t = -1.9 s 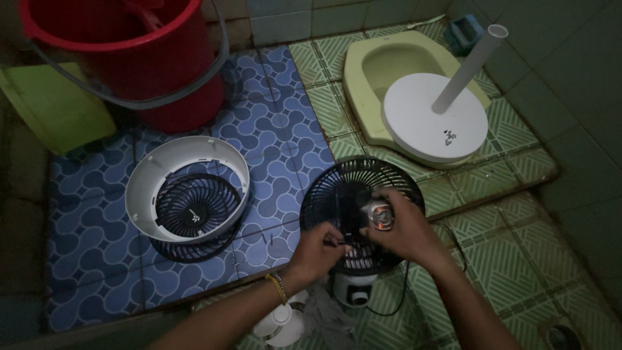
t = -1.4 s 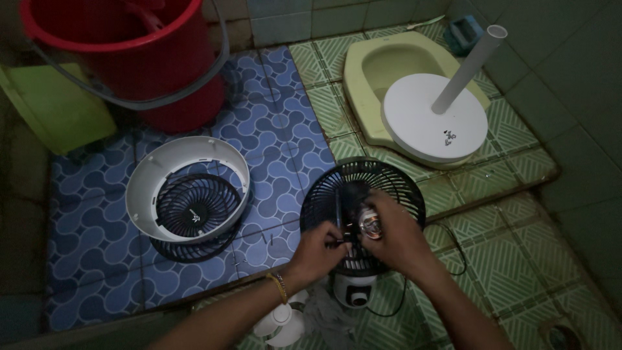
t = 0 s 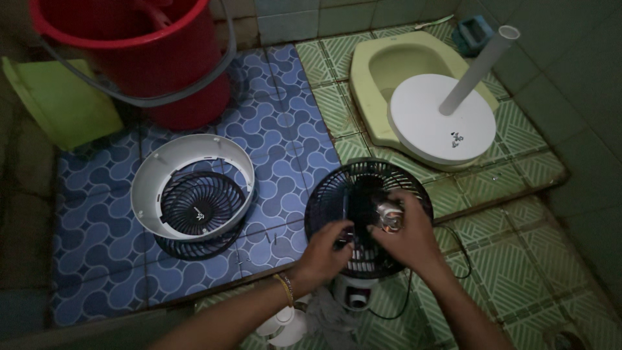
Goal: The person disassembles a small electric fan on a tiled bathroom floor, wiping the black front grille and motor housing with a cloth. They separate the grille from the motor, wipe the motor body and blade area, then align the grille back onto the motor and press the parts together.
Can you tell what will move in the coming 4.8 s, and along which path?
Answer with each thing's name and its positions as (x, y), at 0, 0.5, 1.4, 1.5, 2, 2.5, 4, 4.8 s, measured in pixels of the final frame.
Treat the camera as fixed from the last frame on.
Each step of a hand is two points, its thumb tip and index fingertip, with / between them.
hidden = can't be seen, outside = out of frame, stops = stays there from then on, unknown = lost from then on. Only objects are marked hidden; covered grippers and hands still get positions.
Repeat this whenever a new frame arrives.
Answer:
left hand: (350, 245)/(350, 224) (349, 247)/(348, 225) (355, 253)/(340, 203) (361, 256)/(341, 192) (356, 229)/(352, 193) (340, 202)/(357, 199) (346, 213)/(353, 182) (355, 295)/(360, 259)
right hand: (372, 227)/(393, 194) (369, 219)/(388, 193) (403, 196)/(399, 206) (404, 194)/(396, 209) (403, 194)/(394, 206) (387, 207)/(394, 198) (379, 220)/(406, 191) (374, 224)/(408, 190)

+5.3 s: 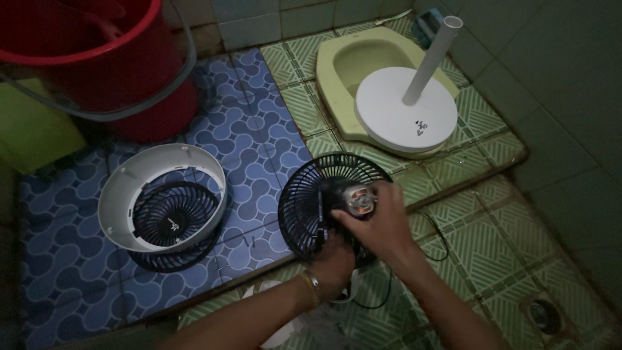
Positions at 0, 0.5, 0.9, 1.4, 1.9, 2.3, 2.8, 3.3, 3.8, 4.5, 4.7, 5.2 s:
black fan motor with metal end: (348, 198) (345, 198) (351, 200) (346, 200) (343, 201) (346, 204) (346, 209) (344, 212) (340, 214) (337, 217) (336, 219) (326, 221)
left hand: (340, 275)/(337, 257) (355, 247)/(365, 225) (347, 267)/(352, 244) (353, 266)/(363, 230) (360, 264)/(372, 240) (332, 242)/(321, 228) (340, 236)/(328, 197) (333, 237)/(326, 196) (333, 237)/(336, 198) (330, 241)/(332, 201) (329, 243)/(330, 204) (323, 248)/(319, 195)
right hand: (337, 214)/(370, 188) (331, 212)/(364, 190) (342, 207)/(375, 184) (332, 218)/(359, 181) (324, 221)/(355, 187) (330, 224)/(358, 188) (340, 238)/(356, 190) (352, 239)/(358, 198) (352, 240)/(357, 204) (346, 243)/(357, 205) (342, 245)/(357, 212) (327, 251)/(342, 213)

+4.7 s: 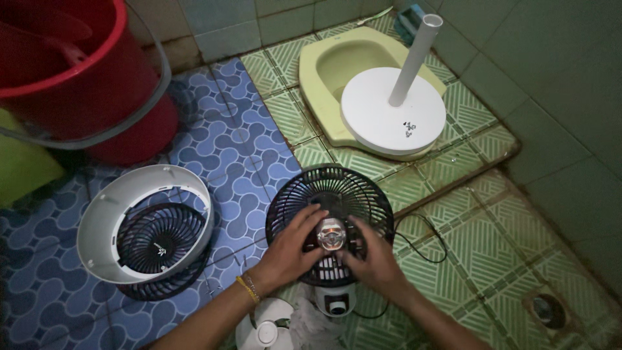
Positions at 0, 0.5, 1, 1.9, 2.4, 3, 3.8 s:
black fan motor with metal end: (330, 227) (321, 229) (309, 225) (291, 214) (284, 216) (274, 213) (292, 213)
black fan grille on white control body: (329, 225) (327, 226) (322, 224) (309, 214) (306, 214) (302, 212) (308, 210)
left hand: (325, 252)/(323, 212) (320, 258)/(311, 203) (311, 252)/(302, 200) (284, 236)/(291, 213) (277, 237)/(286, 217) (267, 235)/(276, 217) (292, 234)/(296, 215)
right hand: (339, 253)/(351, 217) (324, 259)/(337, 219) (312, 267)/(323, 216) (340, 252)/(351, 217) (333, 263)/(347, 220) (314, 267)/(338, 222) (331, 277)/(358, 226)

